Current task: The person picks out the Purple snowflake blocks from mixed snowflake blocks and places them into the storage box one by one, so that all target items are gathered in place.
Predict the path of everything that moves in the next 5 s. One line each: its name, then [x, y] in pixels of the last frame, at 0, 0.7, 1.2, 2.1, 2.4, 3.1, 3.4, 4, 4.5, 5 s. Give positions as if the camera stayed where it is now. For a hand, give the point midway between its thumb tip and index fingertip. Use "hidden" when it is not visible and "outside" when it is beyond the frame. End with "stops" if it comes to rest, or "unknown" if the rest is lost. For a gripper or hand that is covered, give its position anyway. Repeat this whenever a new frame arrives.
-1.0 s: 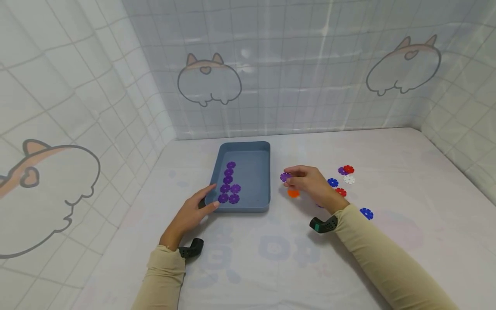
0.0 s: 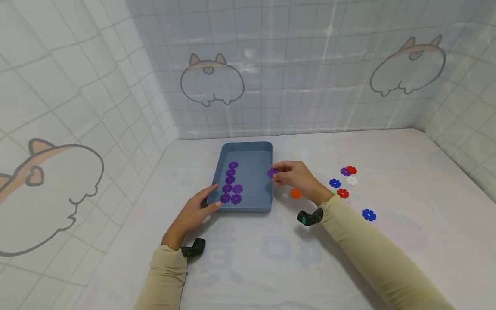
purple snowflake block: [272, 173] [259, 169] [249, 172] [242, 173] [240, 175] [239, 178] stops
right hand: [266, 173] [252, 168] [242, 171] [234, 174] stops

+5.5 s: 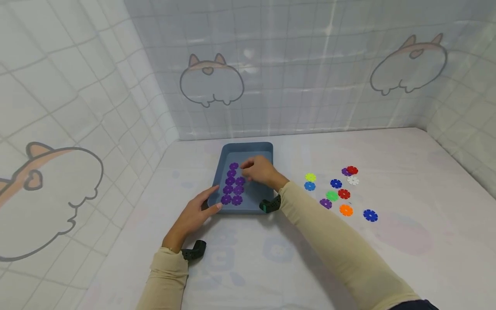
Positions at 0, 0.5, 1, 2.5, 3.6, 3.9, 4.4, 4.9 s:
right hand: [234, 171] [252, 168] [282, 168] [321, 200] [321, 206] [323, 204] [321, 198] [320, 194]

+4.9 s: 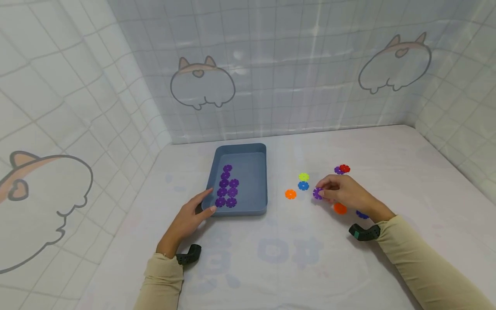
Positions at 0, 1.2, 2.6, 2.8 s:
purple snowflake block: [318, 194] [288, 183] [253, 167] [250, 166]
right hand: [313, 193] [281, 183] [247, 165] [244, 165]

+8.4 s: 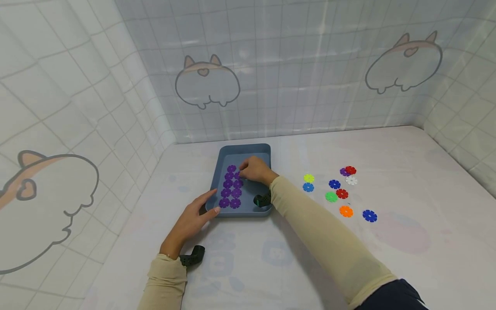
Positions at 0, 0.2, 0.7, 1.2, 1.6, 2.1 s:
right hand: [232, 172] [233, 171] [233, 167] [236, 162] [247, 161] [268, 161]

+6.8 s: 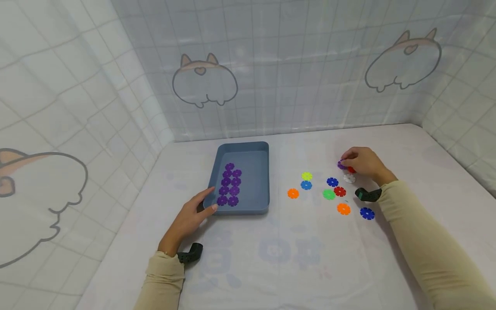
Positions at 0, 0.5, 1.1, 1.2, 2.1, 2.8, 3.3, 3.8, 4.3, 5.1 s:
purple snowflake block: [342, 164] [341, 162] [340, 156] [339, 156] [320, 154] [296, 157] [281, 158] [269, 157] [261, 156] [246, 158]
right hand: [337, 161] [337, 158] [336, 152] [335, 152] [315, 153] [290, 157] [275, 158] [262, 157] [253, 156] [239, 157]

